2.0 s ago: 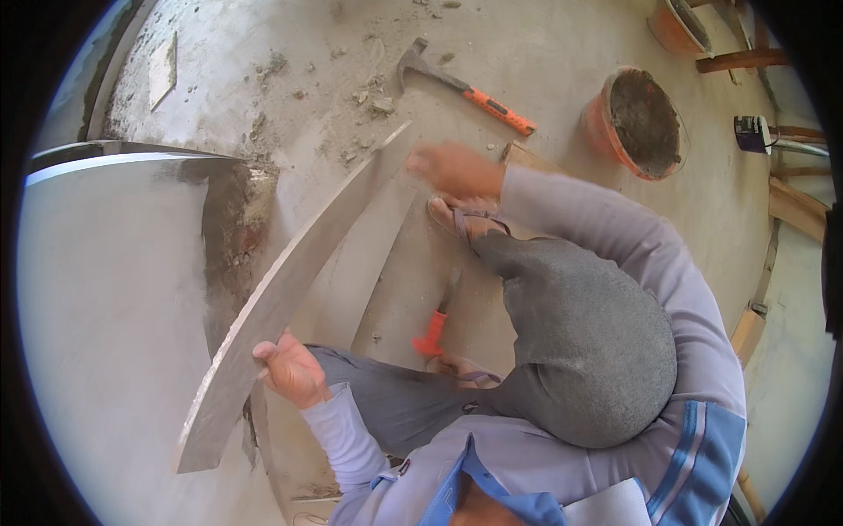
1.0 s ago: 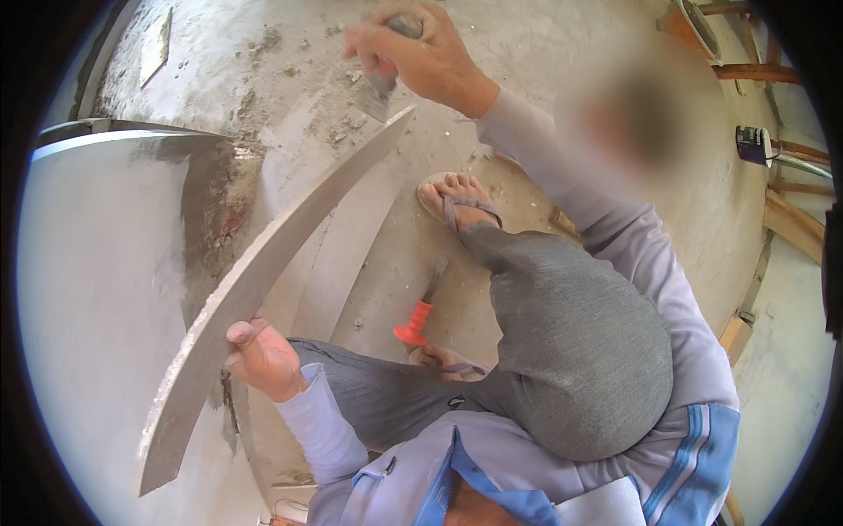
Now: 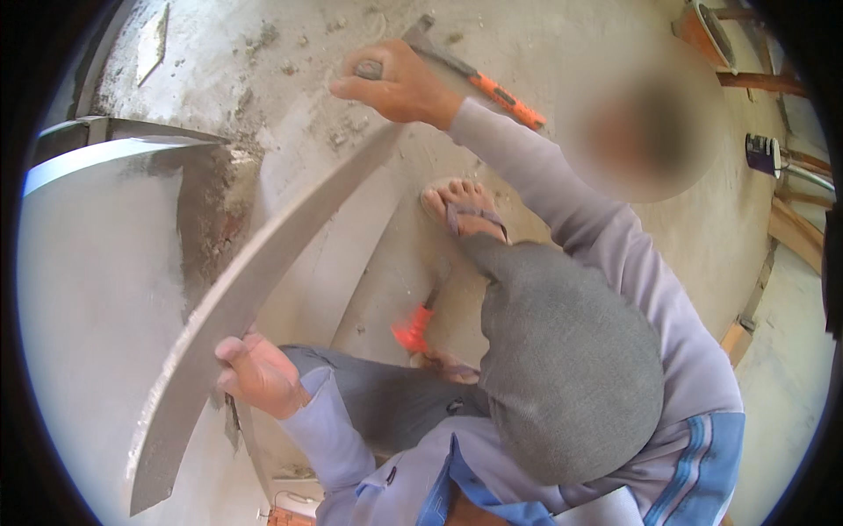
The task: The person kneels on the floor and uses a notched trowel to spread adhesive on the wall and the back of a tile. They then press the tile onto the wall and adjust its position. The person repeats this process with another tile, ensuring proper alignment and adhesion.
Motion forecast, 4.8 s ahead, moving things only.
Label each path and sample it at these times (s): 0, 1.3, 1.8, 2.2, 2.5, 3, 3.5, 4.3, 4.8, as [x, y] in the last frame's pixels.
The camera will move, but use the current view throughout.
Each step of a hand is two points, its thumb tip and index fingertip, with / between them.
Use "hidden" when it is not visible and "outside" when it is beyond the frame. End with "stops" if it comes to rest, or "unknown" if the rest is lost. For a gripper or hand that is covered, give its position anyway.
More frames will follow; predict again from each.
long beige tile strip: [240, 292] [227, 304] [214, 294] [232, 286] [234, 285] [248, 301] [257, 332] [252, 306] [257, 295]
putty knife with red and black handle: [369, 71] [379, 35] hidden hidden hidden hidden hidden hidden hidden
left hand: [221, 353]/[207, 308] [226, 326]/[215, 308] [236, 290]/[236, 283] [256, 278]/[283, 316] [257, 295]/[265, 274] [274, 298]/[258, 279] [282, 321]/[262, 308] [280, 301]/[302, 308] [285, 297]/[295, 286]
right hand: [314, 76]/[329, 75] [340, 53]/[351, 59] unknown

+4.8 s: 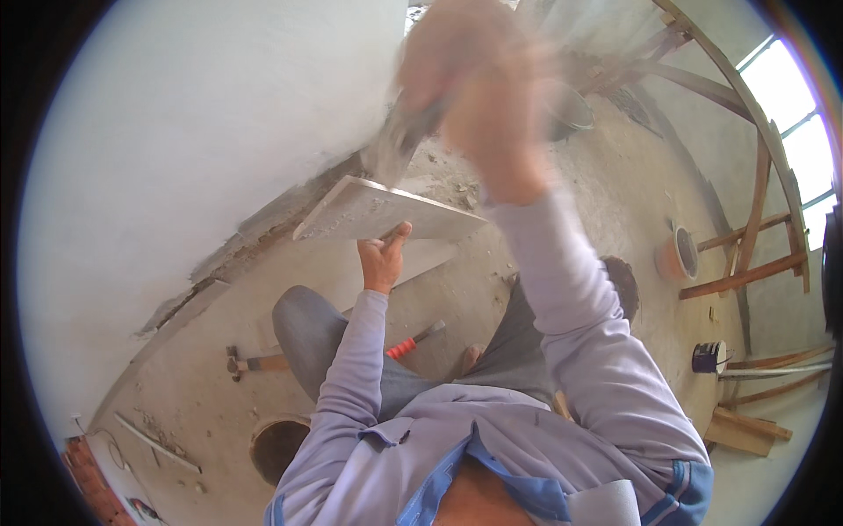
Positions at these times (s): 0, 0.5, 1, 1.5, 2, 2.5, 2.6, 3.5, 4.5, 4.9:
long beige tile strip: [385, 214] [378, 221] [384, 223] [367, 202] [331, 230] [330, 235] [330, 235] [335, 232] [478, 127] [489, 123]
putty knife with red and black handle: [411, 121] [439, 143] [463, 120] [435, 178] [381, 215] [321, 220] [311, 220] [373, 213] [533, 75] [548, 59]
left hand: [408, 222]/[399, 233] [409, 222]/[400, 225] [406, 231]/[395, 223] [386, 213]/[380, 205] [355, 242]/[344, 232] [352, 241]/[339, 231] [350, 241]/[337, 230] [360, 243]/[348, 230] [484, 143]/[475, 141] [494, 140]/[484, 134]
right hand: [433, 20]/[432, 61] [454, 42]/[451, 72] [466, 94]/[470, 113] [504, 149]/[486, 149] [408, 199]/[405, 201] [361, 192]/[358, 201] [356, 194]/[352, 202] [392, 192]/[390, 201] [564, 122]/[576, 99] [569, 93]/[577, 77]

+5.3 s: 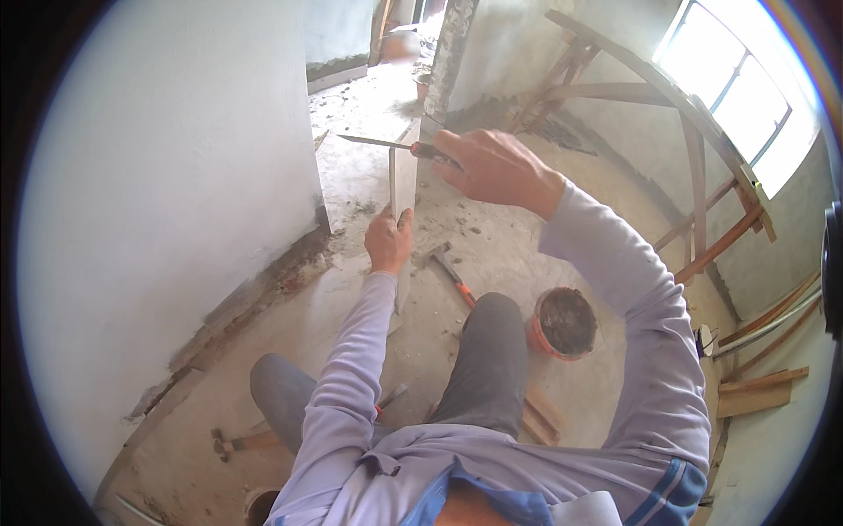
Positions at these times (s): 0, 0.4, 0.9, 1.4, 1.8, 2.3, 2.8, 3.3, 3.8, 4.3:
long beige tile strip: [403, 195] [405, 193] [405, 195] [408, 192] [408, 191] [408, 194] [401, 215] [396, 212] [390, 205] [361, 196]
putty knife with red and black handle: [412, 149] [397, 113] [407, 140] [410, 137] [422, 137] [449, 105] [448, 128] [456, 144] [440, 120] [519, 139]
left hand: [408, 212]/[400, 206] [408, 212]/[398, 204] [409, 213]/[399, 204] [411, 213]/[401, 203] [409, 213]/[398, 203] [415, 224]/[403, 204] [416, 247]/[353, 194] [414, 237]/[365, 193] [405, 225]/[363, 180] [377, 216]/[380, 173]
right hand: [433, 163]/[445, 151] [428, 156]/[440, 141] [429, 154]/[445, 142] [434, 151]/[440, 136] [443, 150]/[452, 138] [441, 118]/[436, 124] [419, 149]/[434, 146] [490, 167]/[477, 131] [473, 116]/[454, 105] [525, 112]/[534, 112]

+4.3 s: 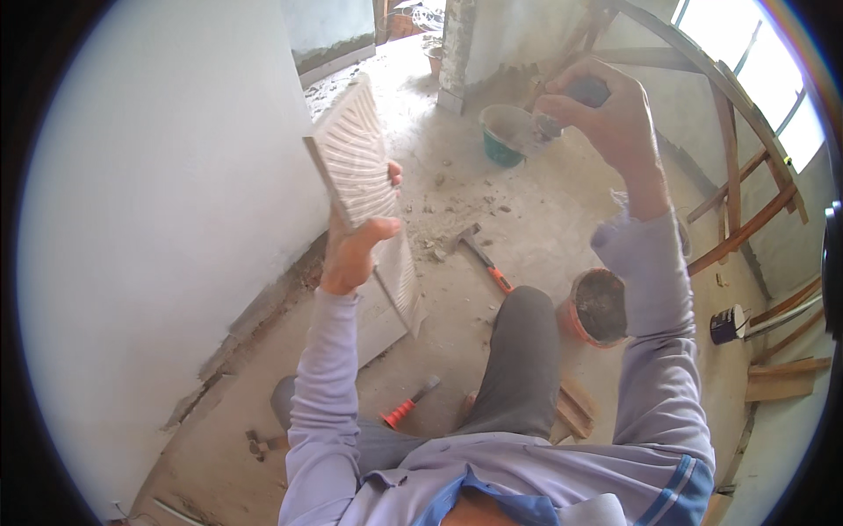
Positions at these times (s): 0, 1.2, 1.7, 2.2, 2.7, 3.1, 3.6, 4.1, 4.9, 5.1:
long beige tile strip: [371, 200] [399, 284] [388, 287] [383, 290] [383, 292] [280, 314] [314, 331] [279, 357] [272, 368] [277, 370]
putty knife with red and black handle: [551, 121] [470, 245] [419, 234] [438, 240] [433, 234] [452, 238] [417, 280] [388, 275] [371, 296] [369, 291]
left hand: [391, 223]/[391, 170] [398, 323]/[396, 270] [390, 330]/[390, 288] [386, 335]/[385, 293] [384, 334]/[385, 296] [279, 325]/[292, 261] [289, 359]/[293, 282] [258, 359]/[241, 326] [240, 374]/[221, 349] [238, 375]/[221, 348]
right hand: [556, 89]/[566, 88] [557, 274]/[510, 265] [493, 182]/[454, 203] [510, 202]/[476, 229] [509, 175]/[460, 211] [484, 181]/[478, 199] [417, 214]/[420, 236] [368, 246]/[368, 256] [350, 281]/[352, 286] [354, 281]/[357, 289]

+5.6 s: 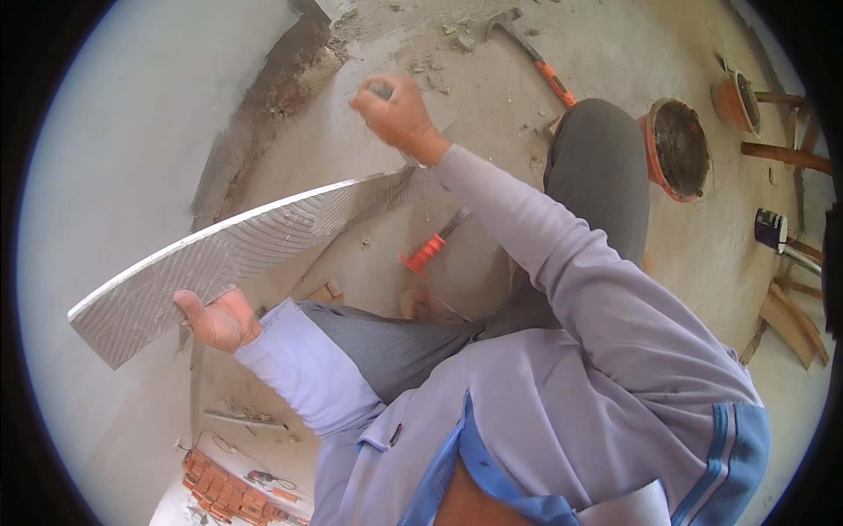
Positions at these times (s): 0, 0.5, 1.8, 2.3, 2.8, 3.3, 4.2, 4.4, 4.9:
long beige tile strip: [234, 247] [242, 253] [212, 250] [221, 257] [214, 258] [217, 262] [202, 252] [204, 252] [215, 251]
putty knife with red and black handle: [385, 100] [393, 102] [120, 193] [110, 128] [196, 154] [256, 139] hidden hidden hidden
left hand: [177, 298]/[155, 266] [177, 307]/[159, 273] [192, 263]/[168, 250] [199, 274]/[172, 257] [188, 273]/[169, 253] [177, 282]/[161, 258] [197, 266]/[171, 248] [199, 266]/[173, 248] [208, 263]/[177, 247]
right hand: [348, 67]/[363, 86] [387, 62]/[396, 85] unknown

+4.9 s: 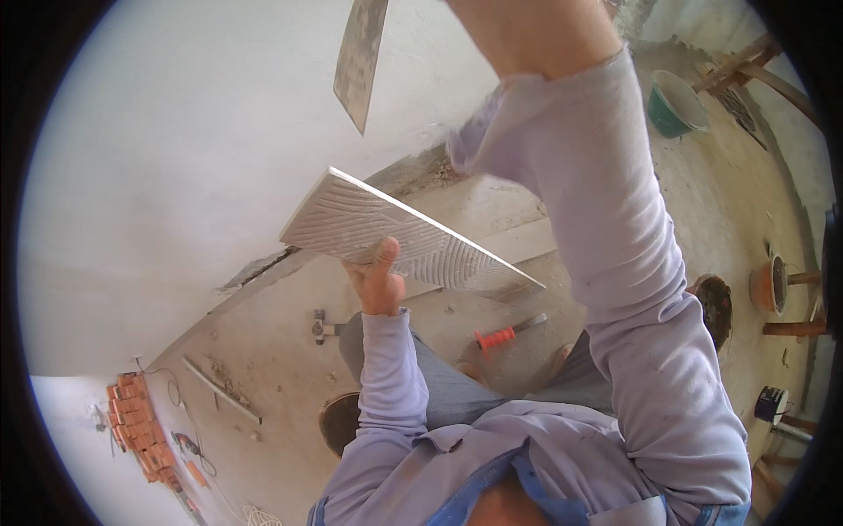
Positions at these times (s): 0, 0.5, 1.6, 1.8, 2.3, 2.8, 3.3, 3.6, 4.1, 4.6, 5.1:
long beige tile strip: [393, 237] [392, 232] [398, 231] [395, 229] [412, 227] [413, 241] [417, 250] [459, 210] [580, 183] [611, 200] [591, 149]
putty knife with red and black handle: [367, 20] [387, 106] [463, 135] [494, 168] [561, 242] [590, 251] [548, 246] [526, 230] [572, 241] [624, 232] [642, 206]
left hand: [389, 241]/[355, 211] [390, 233]/[350, 204] [378, 225]/[352, 202] [370, 219]/[354, 197] [369, 210]/[363, 173] [335, 212]/[345, 184] [309, 230]/[333, 186] [348, 177]/[431, 133] [614, 157]/[575, 96] [510, 175]/[487, 154] [559, 206]/[466, 117]

